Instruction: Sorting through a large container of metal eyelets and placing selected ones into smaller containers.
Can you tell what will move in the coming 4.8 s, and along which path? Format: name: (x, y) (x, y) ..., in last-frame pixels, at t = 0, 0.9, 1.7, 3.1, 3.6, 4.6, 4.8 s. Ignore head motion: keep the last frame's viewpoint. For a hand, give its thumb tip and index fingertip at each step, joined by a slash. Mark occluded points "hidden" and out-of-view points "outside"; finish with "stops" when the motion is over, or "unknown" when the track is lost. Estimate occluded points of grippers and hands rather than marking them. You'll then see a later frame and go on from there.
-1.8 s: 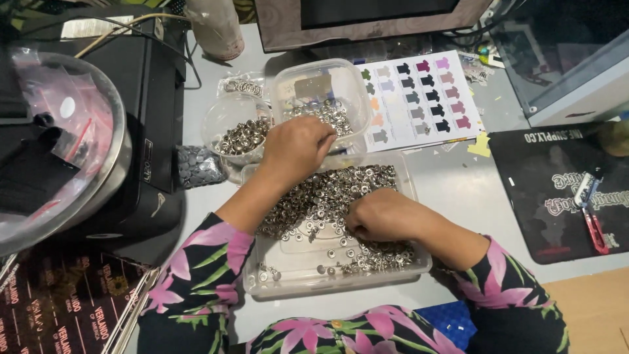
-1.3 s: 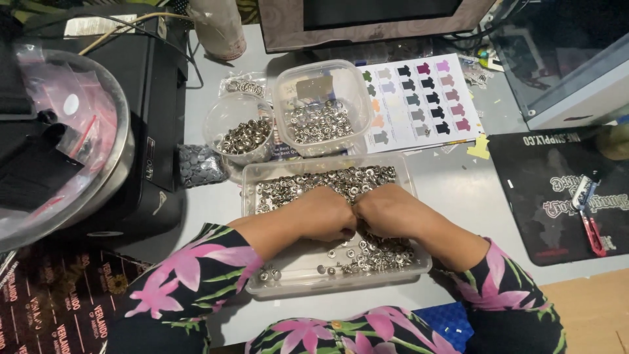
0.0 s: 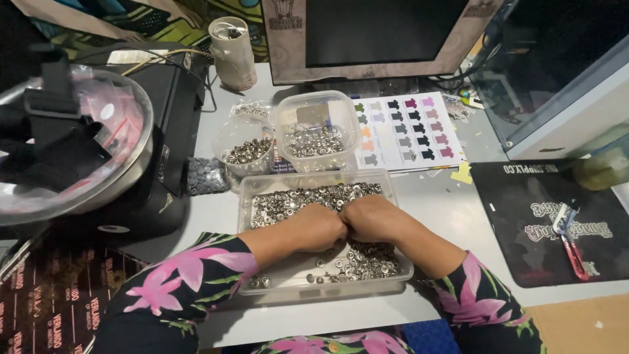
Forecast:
pile of silver metal eyelets: (339, 236) (321, 227) (326, 230) (320, 232) stops
left hand: (339, 245)/(331, 240) (314, 137)/(315, 143) (301, 238)/(317, 228) (294, 235)/(313, 240) (296, 229)/(306, 232) (306, 231)/(304, 235) (307, 239)/(306, 234)
right hand: (352, 233)/(354, 229) (357, 221)/(345, 225) (359, 200)/(348, 196) (344, 235)/(334, 236) (344, 232)/(332, 232) (341, 240)/(336, 238) (342, 240)/(336, 240)

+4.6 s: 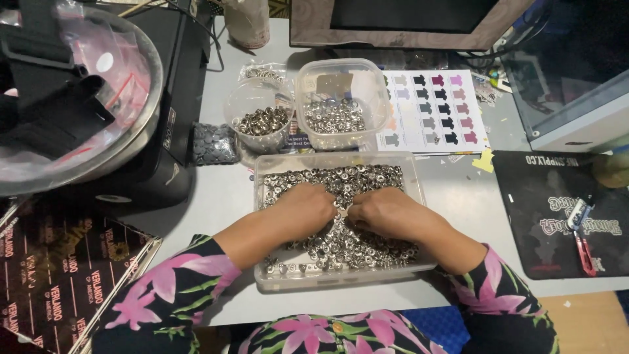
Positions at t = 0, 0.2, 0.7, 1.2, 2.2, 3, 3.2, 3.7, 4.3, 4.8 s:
left hand: (324, 213)/(320, 217) (323, 221)/(321, 216) (331, 218)/(327, 220) (327, 205)/(328, 204) (326, 132)/(328, 134) (332, 198)/(334, 192) (331, 195)/(337, 186) (336, 186)/(339, 180) (338, 184)/(342, 180) (333, 186)/(340, 170)
right hand: (360, 224)/(354, 223) (360, 225)/(354, 225) (360, 226)/(357, 227) (372, 195)/(363, 192) (372, 125)/(363, 123) (371, 213)/(366, 216) (367, 218)/(364, 219) (367, 209)/(364, 203) (376, 102)/(378, 103) (385, 164)/(373, 151)

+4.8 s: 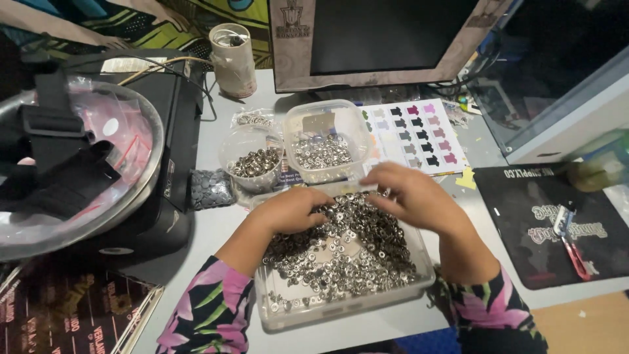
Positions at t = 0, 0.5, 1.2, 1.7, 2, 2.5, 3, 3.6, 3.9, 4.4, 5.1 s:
left hand: (326, 221)/(332, 206) (324, 218)/(332, 205) (317, 260)/(328, 245) (313, 255)/(316, 244) (322, 263)/(328, 251) (320, 263)/(331, 245) (307, 250)/(307, 245) (315, 247)/(319, 245) (304, 238)/(312, 234) (280, 234)/(306, 232) (303, 239)/(311, 226)
right hand: (371, 197)/(360, 186) (386, 223)/(359, 204) (386, 206)/(371, 202) (382, 223)/(371, 227) (379, 233)/(360, 243) (370, 226)/(354, 224) (383, 250)/(370, 261) (366, 290)/(363, 298) (371, 217)/(348, 212) (371, 248)/(347, 255) (379, 221)/(354, 217)

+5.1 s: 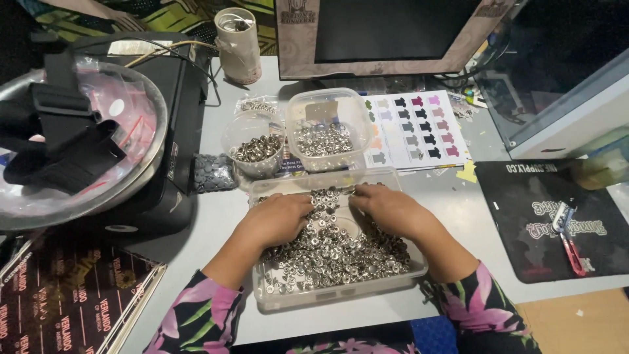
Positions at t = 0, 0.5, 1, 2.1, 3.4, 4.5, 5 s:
right hand: (377, 207)/(352, 203) (370, 261)/(357, 266) (369, 267)/(367, 279) (405, 161)/(406, 161) (387, 181)/(373, 185) (408, 260)/(369, 245) (364, 202)/(349, 199)

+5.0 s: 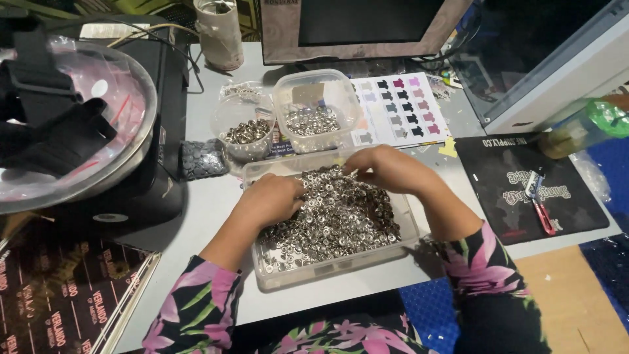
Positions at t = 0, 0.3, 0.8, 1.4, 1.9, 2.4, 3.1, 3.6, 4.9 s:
left hand: (297, 206)/(300, 198) (321, 237)/(337, 224) (304, 234)/(315, 232) (289, 191)/(296, 189) (308, 210)/(315, 206) (293, 218)/(303, 216) (300, 223)/(304, 218) (301, 222)/(306, 214) (304, 219)/(306, 211)
right hand: (356, 177)/(342, 175) (357, 181)/(350, 179) (359, 210)/(348, 202) (361, 243)/(327, 259) (349, 207)/(343, 208) (352, 188)/(345, 190) (352, 190)/(348, 189) (378, 235)/(371, 229) (365, 221)/(365, 223)

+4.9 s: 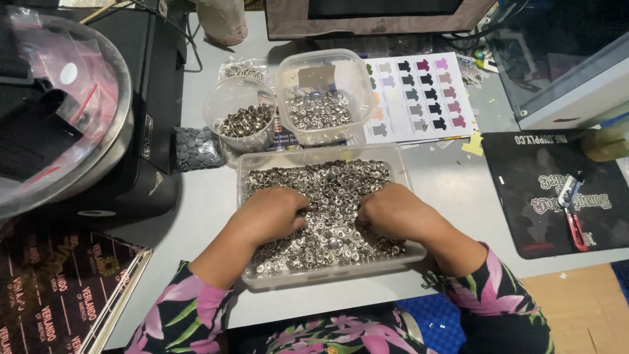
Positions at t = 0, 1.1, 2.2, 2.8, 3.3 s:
right hand: (373, 225)/(372, 227) (360, 212)/(357, 215) (398, 142)/(393, 131) (365, 177)/(342, 169) (360, 218)/(346, 227)

